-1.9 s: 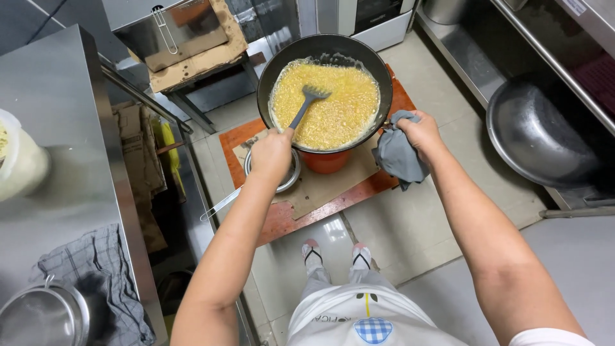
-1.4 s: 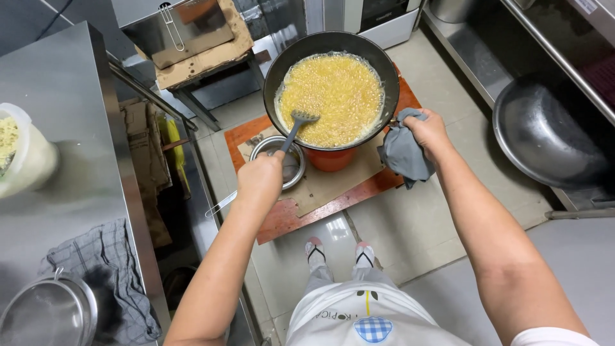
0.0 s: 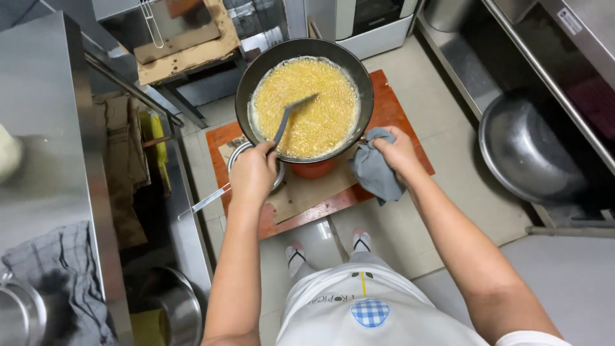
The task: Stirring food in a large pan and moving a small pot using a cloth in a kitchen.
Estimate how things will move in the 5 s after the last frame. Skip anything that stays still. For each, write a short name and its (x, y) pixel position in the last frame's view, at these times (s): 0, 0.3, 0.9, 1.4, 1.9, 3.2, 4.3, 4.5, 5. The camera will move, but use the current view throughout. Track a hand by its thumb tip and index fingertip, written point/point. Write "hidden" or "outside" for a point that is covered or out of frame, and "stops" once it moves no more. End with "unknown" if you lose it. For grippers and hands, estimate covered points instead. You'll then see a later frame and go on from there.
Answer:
dark gray slotted spatula: (286, 115) (284, 100) (320, 126) (294, 149) (312, 151) (297, 141) (281, 138) (279, 124) (308, 107)
left hand: (273, 155)/(275, 148) (287, 144)/(285, 135) (312, 172)/(313, 164) (270, 194)/(274, 188) (297, 193)/(299, 186) (284, 188)/(290, 184) (268, 183)/(272, 174) (270, 168)/(273, 159) (303, 148)/(304, 141)

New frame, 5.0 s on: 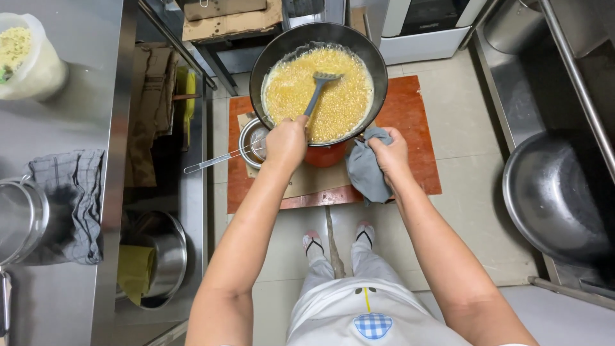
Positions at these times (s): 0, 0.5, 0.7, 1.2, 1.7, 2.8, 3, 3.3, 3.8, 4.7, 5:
dark gray slotted spatula: (317, 91) (315, 127) (302, 136) (280, 140) (307, 112) (321, 121) (311, 130) (281, 128) (297, 121) (295, 94) (280, 108)
left hand: (302, 131)/(306, 124) (286, 166)/(293, 158) (271, 170)/(279, 162) (252, 167)/(259, 159) (285, 147)/(290, 141) (297, 156)/(301, 147) (281, 162)/(288, 153) (247, 159)/(256, 150) (273, 157)/(278, 150) (274, 132)/(279, 129) (261, 146)/(267, 141)

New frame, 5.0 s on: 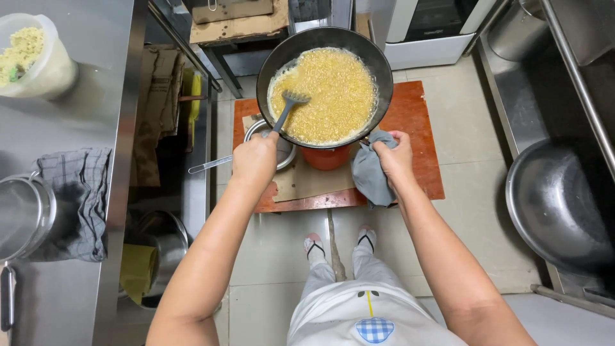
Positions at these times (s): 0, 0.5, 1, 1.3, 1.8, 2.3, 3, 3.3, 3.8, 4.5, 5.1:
dark gray slotted spatula: (286, 110) (283, 125) (300, 127) (309, 106) (325, 92) (326, 124) (286, 141) (306, 129) (324, 97) (290, 112) (273, 98)
left hand: (266, 147)/(273, 142) (250, 162)/(261, 152) (272, 163)/(279, 157) (288, 142)/(293, 137) (312, 134)/(314, 127) (296, 160)/(301, 152) (250, 165)/(259, 159) (278, 165)/(285, 158) (305, 135)/(309, 128) (264, 150)/(272, 146) (254, 137)/(256, 128)

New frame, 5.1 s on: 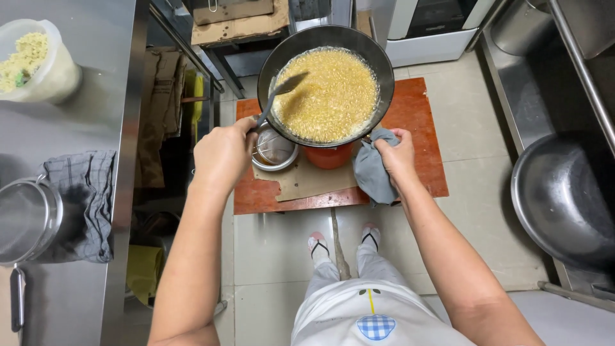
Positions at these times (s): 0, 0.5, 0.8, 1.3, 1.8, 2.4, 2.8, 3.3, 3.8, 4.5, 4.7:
dark gray slotted spatula: (272, 97) (287, 128) (306, 142) (317, 127) (316, 126) (317, 123) (309, 118) (305, 118) (296, 119) (282, 106) (277, 105)
left hand: (254, 136)/(256, 128) (269, 145)/(274, 141) (288, 152)/(294, 148) (290, 168)/(292, 160) (296, 176)/(294, 165) (298, 176)/(296, 162) (288, 150)/(288, 142) (283, 146)/(285, 139) (274, 147)/(276, 140) (270, 151)/(269, 139) (272, 153)/(270, 141)

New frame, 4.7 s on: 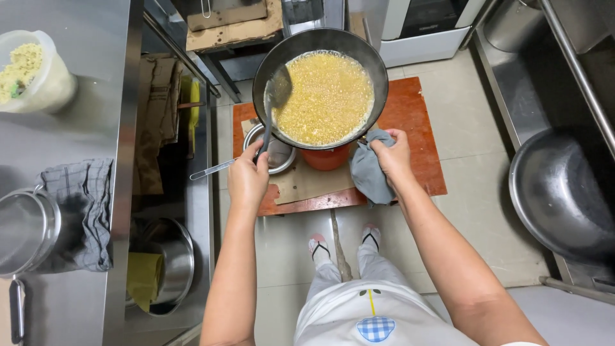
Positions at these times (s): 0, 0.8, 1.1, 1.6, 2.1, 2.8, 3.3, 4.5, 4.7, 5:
dark gray slotted spatula: (271, 108) (269, 107) (271, 116) (268, 122) (270, 134) (272, 136) (272, 136) (286, 147) (292, 138) (301, 116)
plain blue-gray cloth: (371, 169) (371, 168) (371, 167) (372, 167) (371, 168) (372, 168) (394, 181) (439, 295) stops
left hand: (267, 156)/(265, 144) (275, 173)/(270, 160) (275, 178)/(271, 165) (270, 184)/(265, 171) (267, 190)/(261, 179) (269, 192)/(263, 181) (269, 192)/(263, 181) (246, 187)/(266, 171) (269, 186)/(273, 163) (267, 161)/(282, 146)
right hand: (371, 143)/(384, 133) (371, 141)/(385, 132) (371, 142)/(384, 132) (371, 142)/(385, 132) (372, 139)/(385, 133) (377, 139)/(386, 135) (409, 153)/(416, 151) (440, 265)/(450, 268) (440, 266)/(454, 267) (439, 267)/(448, 270)

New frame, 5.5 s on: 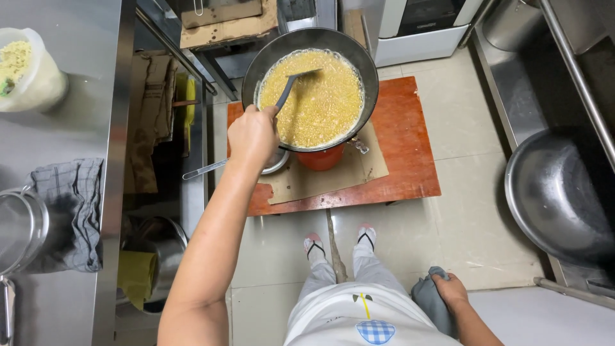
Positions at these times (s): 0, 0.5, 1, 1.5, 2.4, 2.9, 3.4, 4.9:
dark gray slotted spatula: (289, 86) (291, 82) (269, 104) (267, 135) (316, 133) (316, 97) (269, 79) (287, 129)
left hand: (263, 128)/(277, 111) (262, 126)/(272, 114) (245, 149)/(253, 144) (240, 175)/(250, 165) (286, 165)/(292, 156) (295, 128)/(300, 123) (263, 113)/(263, 104) (255, 173)/(263, 161)

